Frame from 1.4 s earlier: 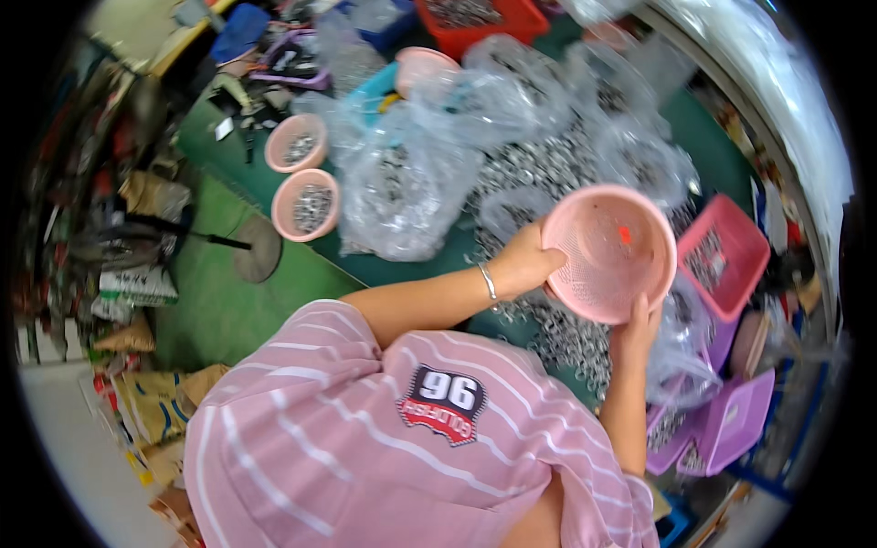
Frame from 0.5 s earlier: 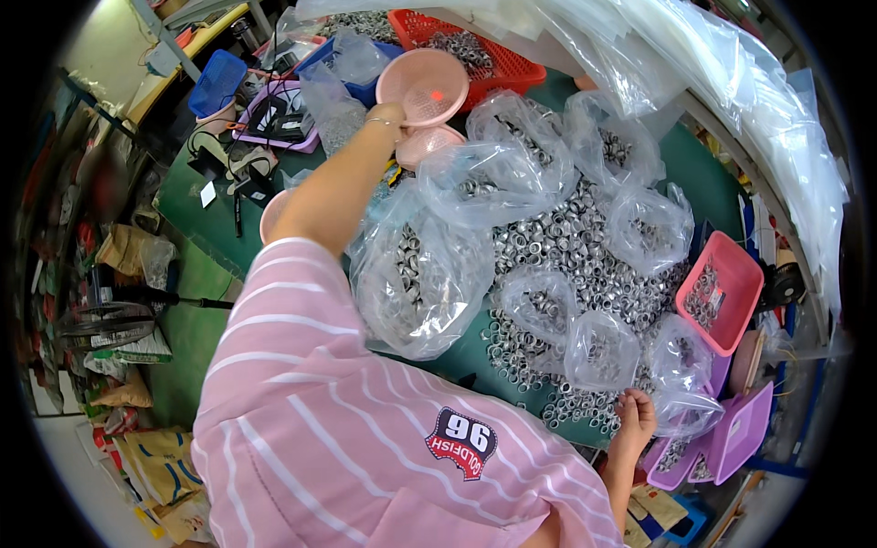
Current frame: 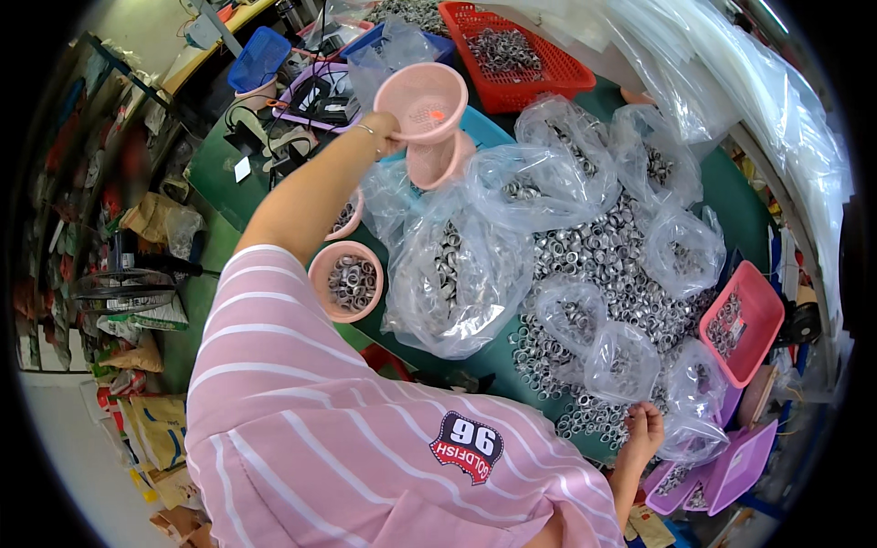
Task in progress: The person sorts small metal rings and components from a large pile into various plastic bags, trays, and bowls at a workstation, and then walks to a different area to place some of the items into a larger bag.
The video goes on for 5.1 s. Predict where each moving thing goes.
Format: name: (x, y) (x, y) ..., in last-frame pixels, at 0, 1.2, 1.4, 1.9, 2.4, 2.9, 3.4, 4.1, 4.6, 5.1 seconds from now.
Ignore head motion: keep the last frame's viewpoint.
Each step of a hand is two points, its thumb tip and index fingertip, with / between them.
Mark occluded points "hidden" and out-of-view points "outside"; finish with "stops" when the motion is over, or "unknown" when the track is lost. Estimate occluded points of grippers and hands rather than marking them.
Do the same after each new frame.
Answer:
round pink plastic bowl: (421, 101) (404, 138) (425, 146) (440, 148) stops
small clear bag of metal rings: (622, 363) (625, 351) (634, 340) (636, 311) stops
clear plastic bag: hidden hidden hidden hidden hidden (793, 335) (676, 353) (677, 422) (707, 384) (666, 408)
left hand: (396, 128)/(398, 126) (380, 133)/(372, 121) (414, 126)/(396, 99) (475, 226)/(464, 176) (486, 306)/(476, 261) (665, 328)/(664, 279) (665, 328)/(669, 319) (685, 404)/(708, 393) (691, 366)/(698, 358) (662, 382)/(664, 363)
right hand: (642, 409)/(643, 404) (654, 372)/(648, 366) (663, 354)/(657, 348) unknown

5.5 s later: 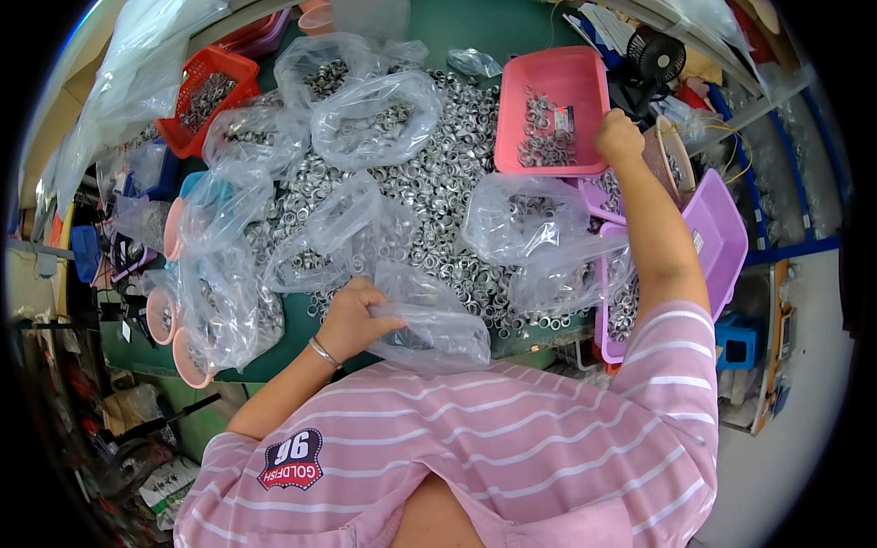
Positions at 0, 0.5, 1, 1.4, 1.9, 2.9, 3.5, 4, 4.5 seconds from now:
pink rectangular basket: (552, 112) (616, 121) (583, 170) (538, 162) (482, 172) (398, 182) (682, 219) (711, 236) (708, 246)
clear plastic bag: (428, 319) (406, 276) (421, 266) (415, 253) (399, 249) (396, 242) (406, 249) (399, 253) (428, 276)
left hand: (393, 325)/(386, 294) (378, 286)/(374, 283) (396, 269)/(399, 268) (394, 240)/(397, 242) (390, 227)/(393, 212) (384, 225)/(392, 214) (364, 233)/(374, 223) (392, 277)/(385, 263) (411, 307)/(409, 298)
right hand: (605, 131)/(614, 120) (664, 176)/(661, 161) (629, 226)/(622, 207) (595, 248)/(605, 207) (498, 283)/(566, 217) (453, 319)/(480, 250) (696, 299)/(703, 280) (739, 250)/(756, 246) (531, 232)/(531, 200)

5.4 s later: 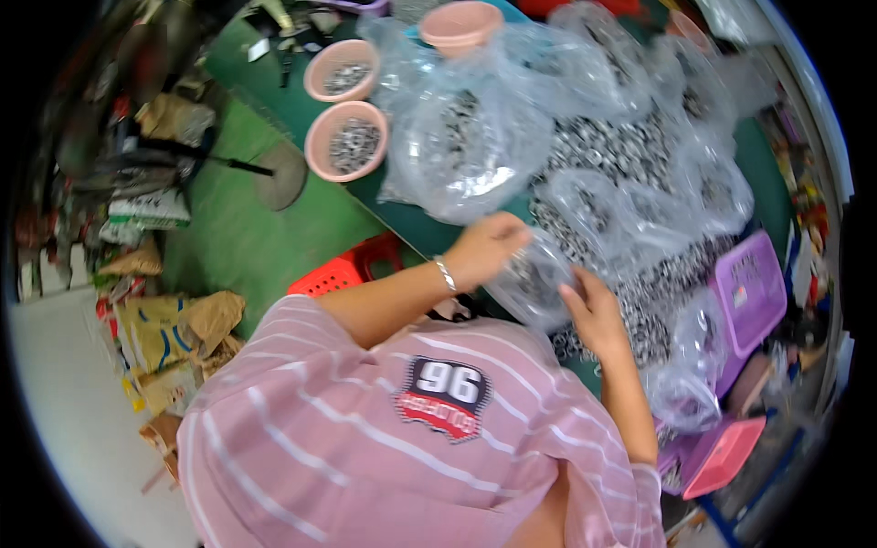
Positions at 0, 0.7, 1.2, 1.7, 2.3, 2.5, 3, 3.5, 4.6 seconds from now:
small clear bag of metal rings: (655, 223) (655, 223) (648, 235) (669, 282) (695, 267) (695, 267) (679, 254) (743, 262) (727, 179)
clear plastic bag: (532, 277) (520, 280) (515, 261) stops
wide clear bag of metal rings: (713, 189) (713, 189) (713, 189) (713, 189) (689, 167) (660, 169) (633, 140) (677, 150) (677, 150)
left hand: (528, 238)/(526, 237) (524, 251)/(555, 242) (527, 240)/(539, 231) (567, 246)/(565, 217) (614, 184)/(592, 160) (640, 163)/(615, 135) (611, 115)/(606, 90) (669, 242)/(667, 207) (552, 203)/(555, 185)
right hand: (571, 285)/(575, 274) (562, 267)/(566, 246) (628, 233)/(639, 233) (630, 269)/(628, 274) (702, 201)/(705, 202) (665, 212)/(657, 201) (649, 259)/(657, 245) (734, 265)/(730, 249) (708, 171)/(711, 180)

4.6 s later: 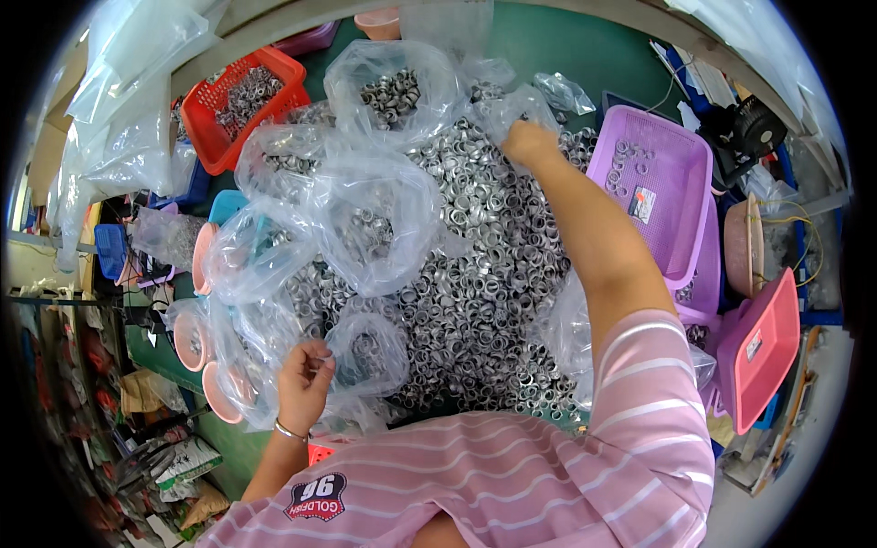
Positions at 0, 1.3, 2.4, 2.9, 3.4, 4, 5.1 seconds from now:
purple rectangular basket: (651, 192) (651, 192) (651, 192) (643, 178) (663, 200) (710, 228) (658, 219)
small clear bag of metal rings: (521, 118) (497, 89) stops
small clear bag of metal rings: (366, 352) (366, 352) (590, 106) (572, 131) stops
clear plastic bag: (351, 415) (351, 415) (352, 413) (493, 241) (496, 129) stops
left hand: (331, 365)/(324, 349) (314, 397)/(305, 382) (332, 401)/(343, 383) (439, 193)/(466, 181) (470, 151)/(463, 152) (486, 248)/(474, 214) (424, 305)/(421, 276)
right hand: (500, 130)/(517, 131) (420, 313)/(426, 295) (642, 128)/(636, 103) (609, 178)/(620, 168) (706, 245)/(717, 231) (730, 278)/(735, 269) (725, 401)/(732, 389)

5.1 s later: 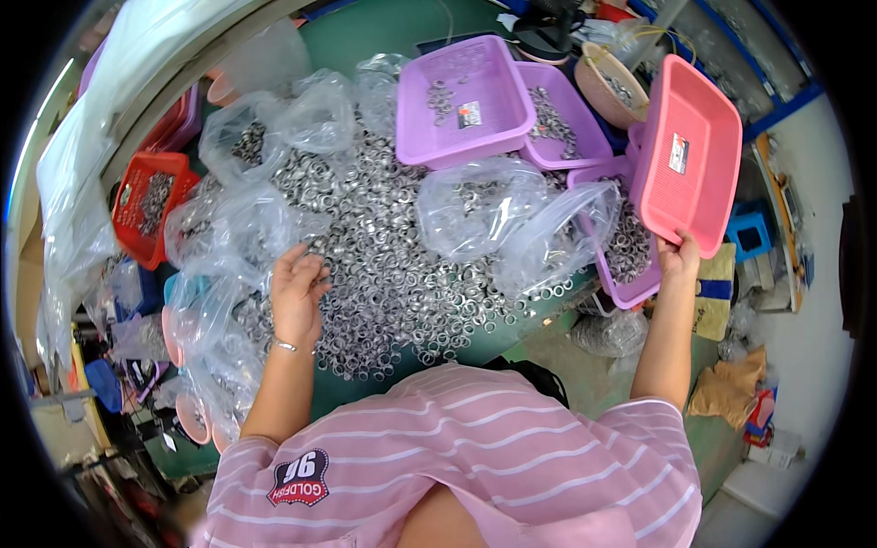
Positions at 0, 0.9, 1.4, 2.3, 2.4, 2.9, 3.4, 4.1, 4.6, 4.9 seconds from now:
pink rectangular basket: (689, 155) (674, 179) (674, 179) (674, 179) (674, 179) (674, 179) (674, 179) hidden hidden hidden
purple rectangular basket: (465, 101) (454, 100) (472, 141) (211, 436) (201, 439) (191, 429) (739, 206) (660, 184) stops
left hand: (313, 264)/(306, 247) (280, 345)/(275, 332) (285, 330)/(288, 314) (323, 282)/(333, 263) (325, 279)/(330, 260) (325, 263)/(333, 246) (312, 268)/(319, 264) (302, 292)/(306, 286) (291, 318)/(294, 314) (302, 308)/(312, 298)
right hand: (679, 226)/(681, 213) (486, 118)/(487, 124) (608, 146)/(594, 128) (337, 413)/(267, 322) (341, 430)/(252, 366) (358, 451)/(281, 414) (757, 277)/(754, 260) (673, 90)/(695, 68) unknown

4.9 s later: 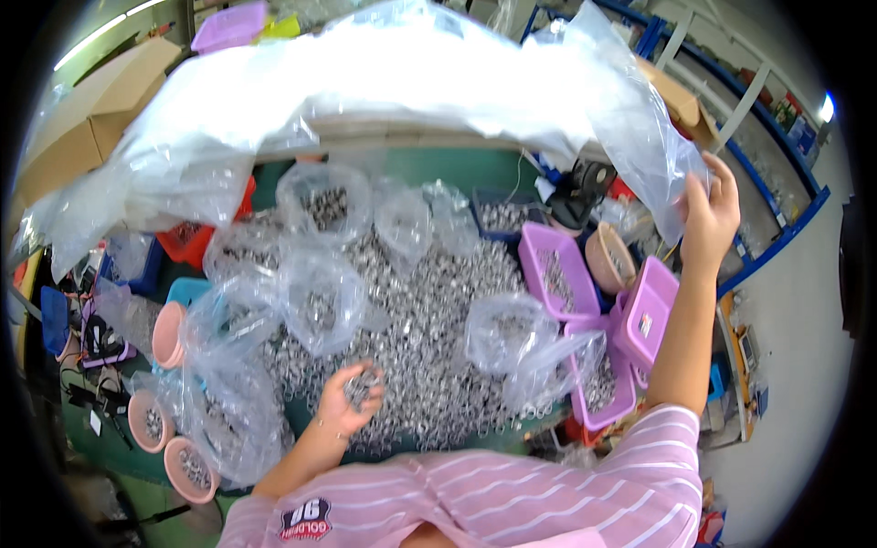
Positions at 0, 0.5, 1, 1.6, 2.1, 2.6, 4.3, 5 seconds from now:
clear plastic bag: (637, 130) (441, 346) (377, 372) (421, 391) (415, 406) (430, 413) (492, 263) (447, 313)
left hand: (358, 370)/(369, 364) (430, 429)/(446, 429) (374, 369)/(393, 369) (389, 386)/(381, 358) (383, 389)/(388, 382) (350, 385)/(375, 395) (346, 397)/(351, 389) (225, 371)/(222, 356)
right hand: (687, 181)/(692, 160) (435, 371)/(429, 352) (428, 353)/(426, 345) (442, 376)/(434, 362) (438, 419)/(429, 419) (470, 391)/(464, 392) (497, 293)/(494, 285) (377, 462)/(370, 453)

